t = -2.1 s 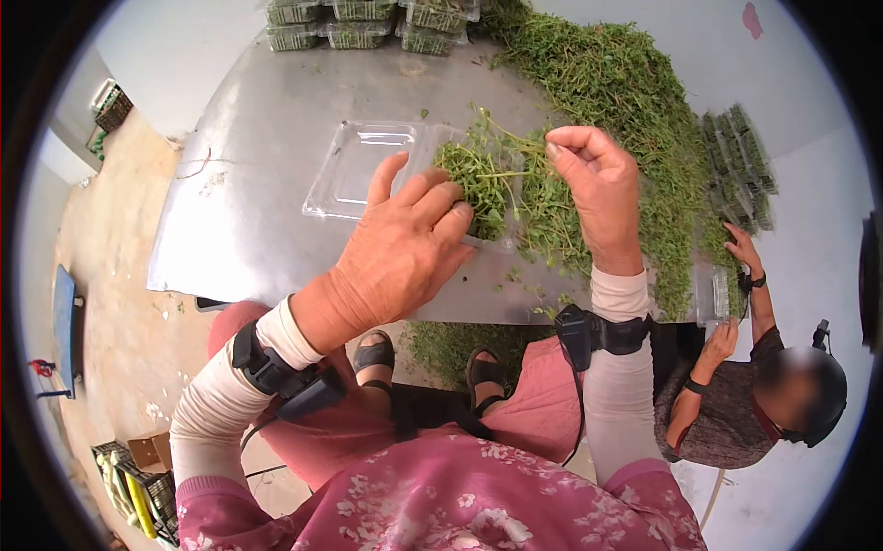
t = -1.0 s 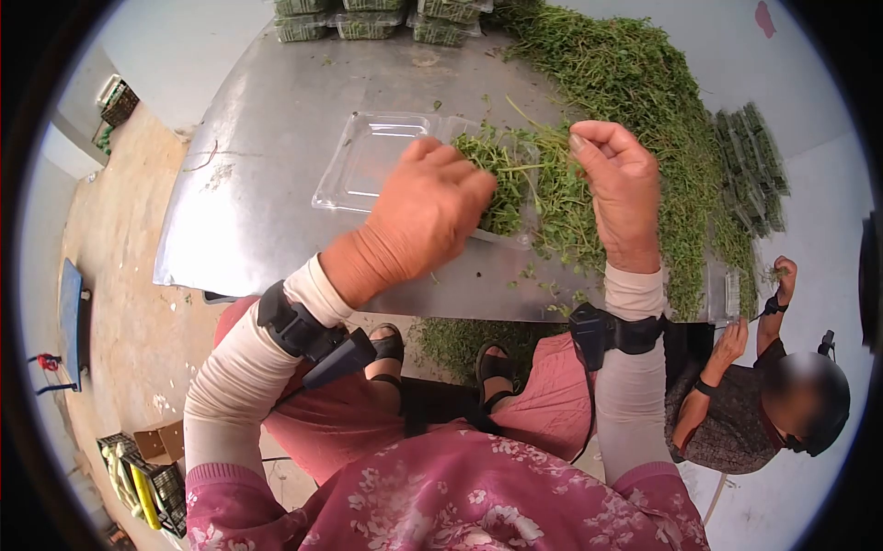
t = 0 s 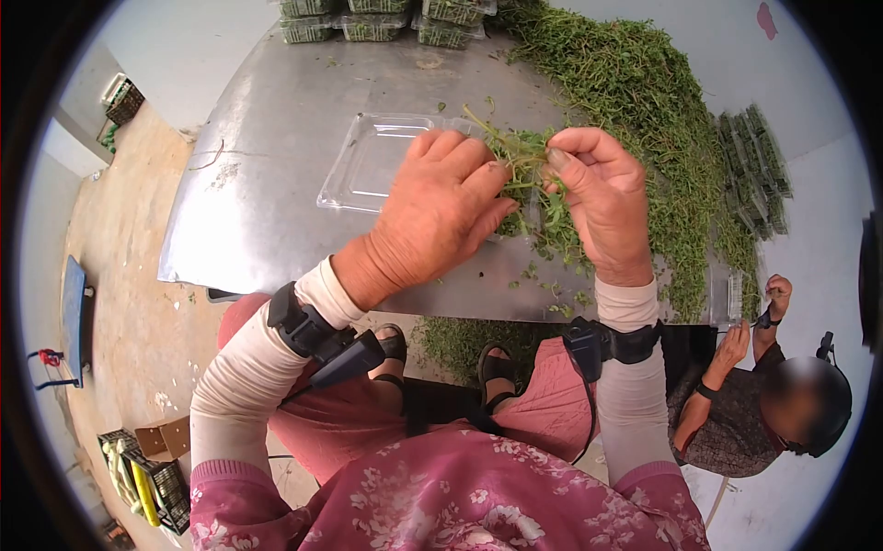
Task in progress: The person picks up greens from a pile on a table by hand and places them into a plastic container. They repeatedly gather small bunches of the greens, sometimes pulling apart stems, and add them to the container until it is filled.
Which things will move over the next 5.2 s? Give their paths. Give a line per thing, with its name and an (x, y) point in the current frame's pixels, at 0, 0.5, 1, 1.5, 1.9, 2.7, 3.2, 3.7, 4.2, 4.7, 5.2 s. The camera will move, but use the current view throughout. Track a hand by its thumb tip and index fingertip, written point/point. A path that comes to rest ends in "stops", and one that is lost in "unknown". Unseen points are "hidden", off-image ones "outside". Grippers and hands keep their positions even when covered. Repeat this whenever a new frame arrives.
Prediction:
long-stemmed bunch of greens: (524, 157) (523, 158) (514, 166) (522, 155) (522, 153) (514, 156) (491, 122) (505, 150) hidden hidden hidden
left hand: (503, 202)/(504, 179) (484, 176)/(502, 154) (469, 172)/(487, 152) (459, 164)/(467, 153) (457, 157)/(469, 145) (462, 173)/(469, 162) (456, 153)/(449, 151) (482, 179)/(472, 177) (499, 198)/(486, 199) (445, 152)/(444, 141) (468, 208)/(489, 181)
right hand: (556, 154)/(550, 142) (552, 154)/(547, 146) (543, 169)/(538, 161) (575, 151)/(571, 140) (580, 149)/(582, 131) (558, 154)/(565, 144) (596, 141)/(595, 128) (568, 151)/(567, 142) (554, 153)/(554, 145) (549, 155)/(548, 145) (539, 159)/(538, 152)

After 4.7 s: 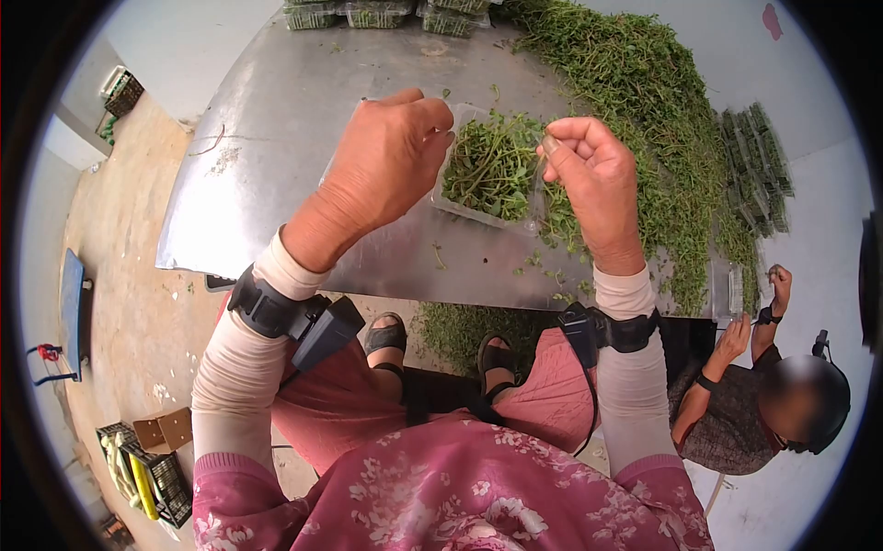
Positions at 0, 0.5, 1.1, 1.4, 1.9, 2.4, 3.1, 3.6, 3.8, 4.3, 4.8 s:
small leafy bunch of greens: hidden hidden hidden hidden hidden hidden hidden hidden hidden (565, 161) (543, 159)
left hand: (443, 137)/(441, 126) (465, 194)/(487, 167) (465, 203)/(475, 183) (464, 203)/(476, 181) (454, 197)/(470, 175) (462, 193)/(476, 171) (496, 231)/(499, 179) stops
right hand: (547, 141)/(547, 132) (537, 145)/(536, 139) (531, 147)/(530, 141) (529, 147)/(528, 141) (540, 145)/(529, 137) (533, 148)/(530, 141) (561, 174)/(565, 168) (557, 193)/(560, 186) (573, 189)/(574, 186) (573, 173)/(573, 173) (561, 168)/(555, 163)

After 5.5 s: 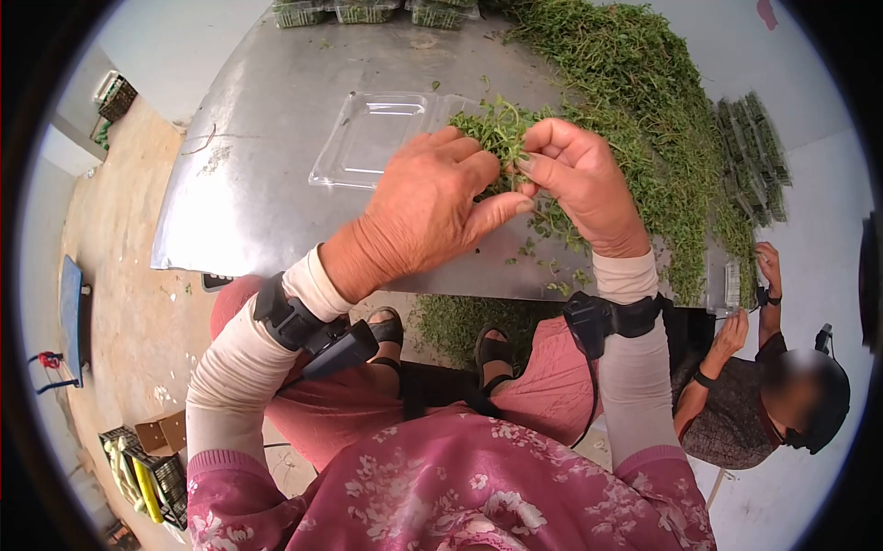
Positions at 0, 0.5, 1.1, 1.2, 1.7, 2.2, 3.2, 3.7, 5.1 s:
left hand: (513, 204)/(488, 180) (492, 191)/(490, 176) (493, 181)/(500, 163) (494, 180)/(499, 165) (493, 177)/(489, 166) (503, 191)/(497, 180) (503, 238)/(509, 222) (504, 222)/(506, 212) (503, 186)/(500, 182)
right hand: (521, 157)/(513, 151) (523, 155)/(513, 150) (526, 152)/(518, 148) (528, 149)/(520, 145) (570, 127)/(566, 124) (565, 131)/(565, 130) (554, 136)/(553, 133) (556, 130)/(557, 132) (521, 155)/(521, 162)

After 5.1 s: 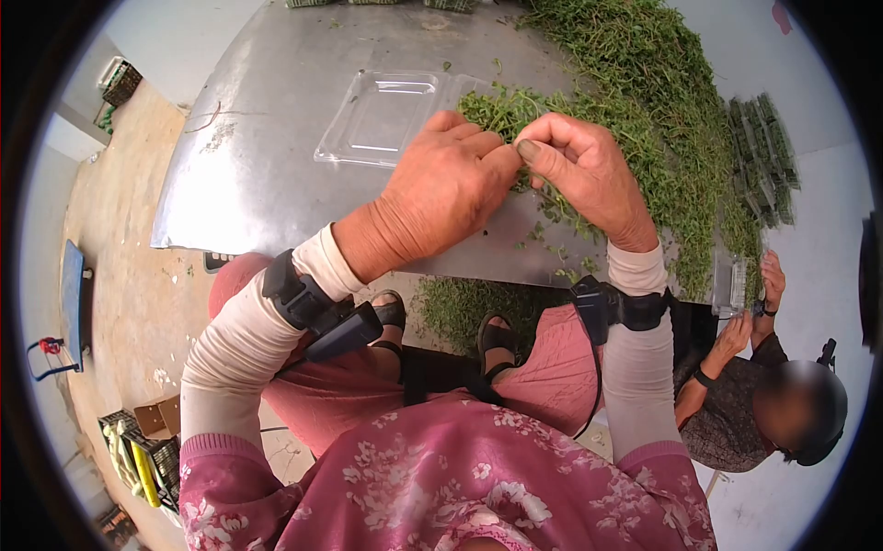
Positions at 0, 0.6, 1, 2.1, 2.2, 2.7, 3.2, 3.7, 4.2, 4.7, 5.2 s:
left hand: (501, 179)/(498, 174) (499, 161)/(494, 154) (499, 157)/(491, 149) (487, 153)/(490, 141) (485, 153)/(489, 141) (481, 151)/(486, 141) (472, 127)/(476, 121) (468, 136)/(476, 125) (498, 200)/(526, 175) (490, 206)/(508, 189) (487, 209)/(495, 197)
right hand: (521, 146)/(522, 154) (522, 147)/(521, 150) (524, 139)/(525, 144) (527, 125)/(533, 138) (526, 126)/(532, 139) (534, 122)/(538, 135) (556, 103)/(561, 114) (554, 112)/(547, 119) (557, 112)/(551, 115) (547, 118)/(542, 120) (540, 122)/(537, 122)

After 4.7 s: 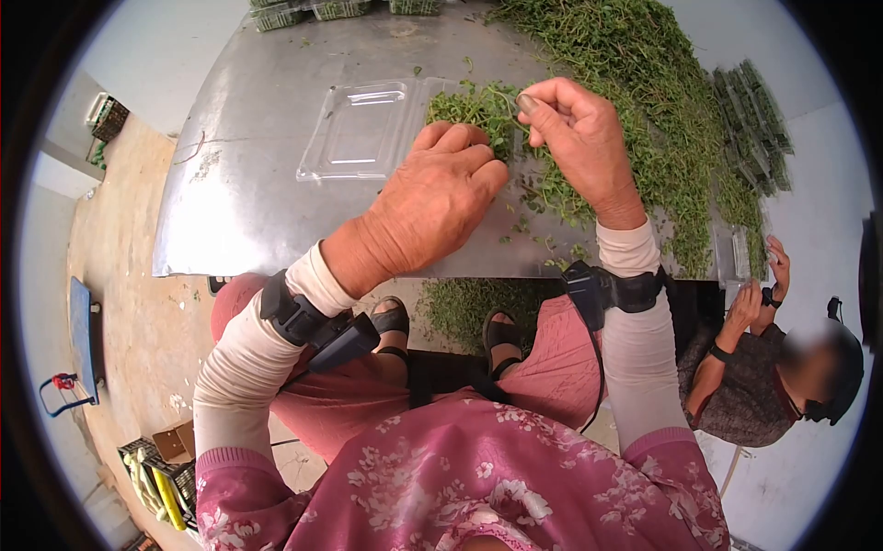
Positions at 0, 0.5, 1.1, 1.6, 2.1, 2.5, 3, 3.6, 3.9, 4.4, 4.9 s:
left hand: (476, 198)/(492, 179) (473, 201)/(479, 189) (472, 199)/(480, 186) (470, 202)/(481, 186) (470, 203)/(484, 184) (473, 201)/(485, 185) (471, 202)/(487, 182) (473, 200)/(486, 184) (469, 202)/(486, 182) (462, 205)/(478, 185) (460, 207)/(476, 187)
right hand: (523, 103)/(519, 105) (517, 107)/(515, 108) (509, 112)/(510, 112) (486, 133)/(488, 128) (487, 135)/(488, 131) (489, 136)/(490, 132) (488, 137)/(490, 132) (487, 137)/(488, 134) (486, 138)/(486, 135) (479, 142)/(479, 138) (476, 142)/(476, 138)

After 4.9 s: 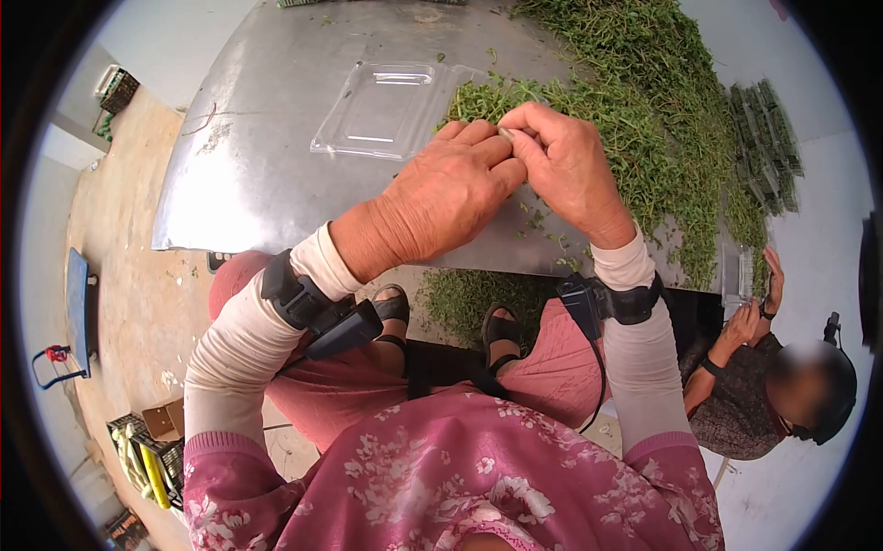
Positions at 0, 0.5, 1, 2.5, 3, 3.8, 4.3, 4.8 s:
clear plastic clamshell container: (426, 120) (426, 120) (426, 120) (429, 122) (434, 122) (416, 134) stops
left hand: (488, 196)/(507, 177) (491, 195)/(510, 176) (471, 119)/(469, 105) (425, 118)/(415, 94) (418, 113)/(413, 103) (424, 157)/(416, 156) (488, 185)/(482, 142) (475, 210)/(481, 156)
right hand: (512, 132)/(511, 128) (515, 131)/(514, 125) (548, 141)/(551, 145) (550, 139)/(553, 141) (532, 124)/(533, 124) (541, 141)/(546, 144) (536, 137)/(539, 129) (534, 114)/(537, 111)

